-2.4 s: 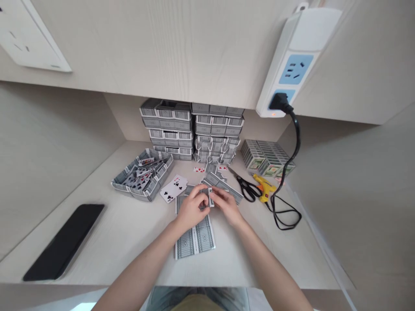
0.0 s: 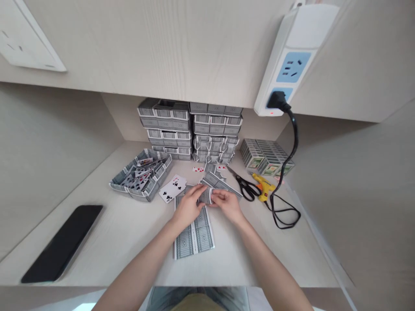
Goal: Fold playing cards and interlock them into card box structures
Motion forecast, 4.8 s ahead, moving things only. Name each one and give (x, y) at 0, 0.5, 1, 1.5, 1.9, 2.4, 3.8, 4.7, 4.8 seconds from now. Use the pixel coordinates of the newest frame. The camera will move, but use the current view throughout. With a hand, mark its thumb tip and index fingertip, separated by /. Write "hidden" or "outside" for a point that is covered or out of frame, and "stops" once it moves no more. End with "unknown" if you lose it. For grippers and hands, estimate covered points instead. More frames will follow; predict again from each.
pair of club playing cards: (207, 196) (208, 197) (206, 194) (206, 194) (210, 191) (205, 200) (203, 191) (210, 187) (209, 189)
left hand: (201, 203)/(208, 187) (202, 204)/(210, 188) (202, 202)/(206, 185) (205, 203)/(207, 185) (210, 201)/(205, 189) (203, 191)/(201, 205) (204, 198)/(205, 181) (207, 196)/(203, 196) (208, 198)/(205, 196)
right hand: (211, 197)/(211, 194) (211, 196)/(214, 196) (211, 196)/(209, 192) (209, 201)/(208, 196) (212, 193)/(212, 193) (208, 201)/(206, 202) (212, 193)/(212, 191) (217, 189)/(216, 189) (216, 190)/(213, 191)

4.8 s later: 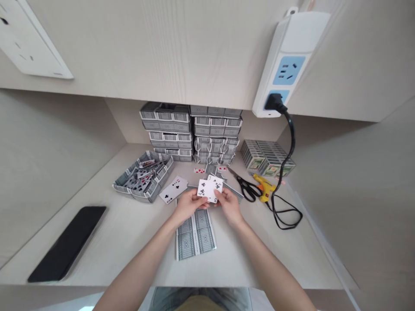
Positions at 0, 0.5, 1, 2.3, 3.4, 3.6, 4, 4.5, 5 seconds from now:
left hand: (209, 198)/(206, 196) (205, 195)/(202, 197) (203, 191)/(198, 195) (204, 194)/(203, 193) (200, 193)/(204, 190) (200, 192)/(203, 190) (205, 194)/(208, 193) stops
right hand: (216, 191)/(214, 191) (217, 191)/(216, 192) (211, 197)/(212, 196) (212, 197)/(212, 197) (214, 196)/(214, 194) (213, 196)/(213, 193) (213, 196)/(215, 197) (211, 198)/(214, 201) (210, 200)/(213, 200)

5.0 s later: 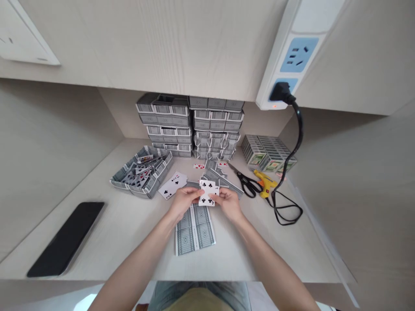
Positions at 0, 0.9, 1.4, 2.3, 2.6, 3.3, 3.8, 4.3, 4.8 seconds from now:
left hand: (205, 192)/(204, 192) (203, 189)/(198, 200) (203, 188)/(202, 202) (201, 187)/(197, 202) (206, 190)/(203, 201) (206, 194)/(201, 204) (206, 190)/(206, 192) (204, 190)/(202, 193) (209, 198)/(207, 201)
right hand: (210, 197)/(213, 196) (207, 198)/(208, 195) (211, 194)/(209, 195) (210, 195)/(207, 195) (216, 190)/(213, 190) (213, 192)/(212, 192) (212, 193)/(211, 193) (216, 190)/(212, 189) (217, 192)/(215, 196)

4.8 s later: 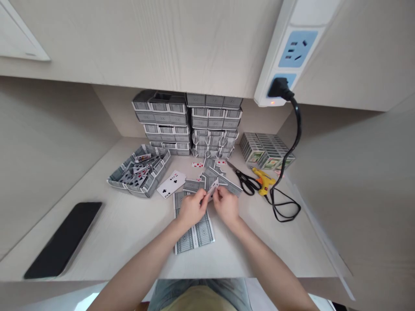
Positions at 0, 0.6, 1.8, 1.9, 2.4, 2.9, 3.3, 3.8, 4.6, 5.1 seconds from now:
pair of club playing cards: (212, 190) (212, 191) (211, 189) (211, 189) (208, 188) (208, 185) (207, 187) (204, 184) (208, 190) (209, 195)
left hand: (208, 197)/(206, 200) (209, 198)/(206, 201) (208, 196)/(205, 200) (207, 196)/(205, 200) (205, 192)/(201, 197) (203, 191)/(200, 196) (206, 193)/(202, 197) (201, 187)/(196, 189) (206, 191)/(201, 194) (204, 192)/(205, 197)
right hand: (216, 190)/(214, 194) (217, 188)/(214, 184) (215, 192)/(212, 194) (215, 192)/(213, 193) (214, 190)/(212, 195) (214, 189)/(210, 193) (214, 191)/(213, 196) (215, 188)/(210, 190) (214, 187)/(212, 180) (216, 190)/(214, 187)

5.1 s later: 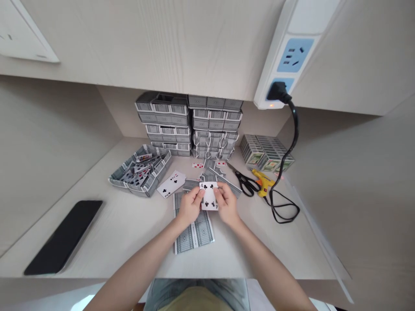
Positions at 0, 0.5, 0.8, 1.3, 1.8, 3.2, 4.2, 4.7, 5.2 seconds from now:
pair of club playing cards: (209, 195) (206, 195) (206, 196) (206, 196) (206, 198) (205, 206) stops
left hand: (204, 192)/(205, 197) (199, 190)/(201, 188) (200, 189)/(201, 188) (200, 189)/(200, 188) (200, 190)/(201, 188) (198, 193)/(202, 194) (205, 194)/(204, 198) (204, 187)/(203, 198) (204, 192)/(202, 200)
right hand: (215, 190)/(214, 187) (212, 190)/(211, 187) (211, 190)/(210, 188) (211, 190)/(210, 188) (212, 190)/(210, 190) (209, 191)/(201, 200) (208, 195)/(208, 205) (210, 195)/(213, 207) (206, 194)/(207, 206)

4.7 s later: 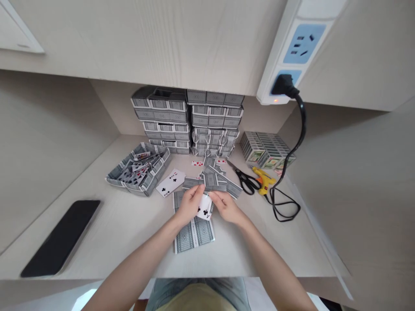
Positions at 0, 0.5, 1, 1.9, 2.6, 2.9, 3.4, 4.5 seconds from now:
pair of club playing cards: (206, 206) (205, 208) (208, 206) (208, 205) (207, 191) (207, 193) (205, 190) (203, 191)
left hand: (204, 187)/(203, 198) (204, 191)/(202, 200) (206, 187)/(207, 197) (208, 189)/(204, 200) (209, 193)/(201, 191) (209, 195)/(204, 192) (205, 189)/(200, 186) (204, 188)/(202, 185)
right hand: (210, 194)/(213, 206) (206, 193)/(207, 206) (212, 187)/(215, 201) (212, 188)/(215, 201) (215, 185)/(210, 188) (213, 187)/(211, 183) (212, 189)/(211, 184) (211, 190)/(210, 188)

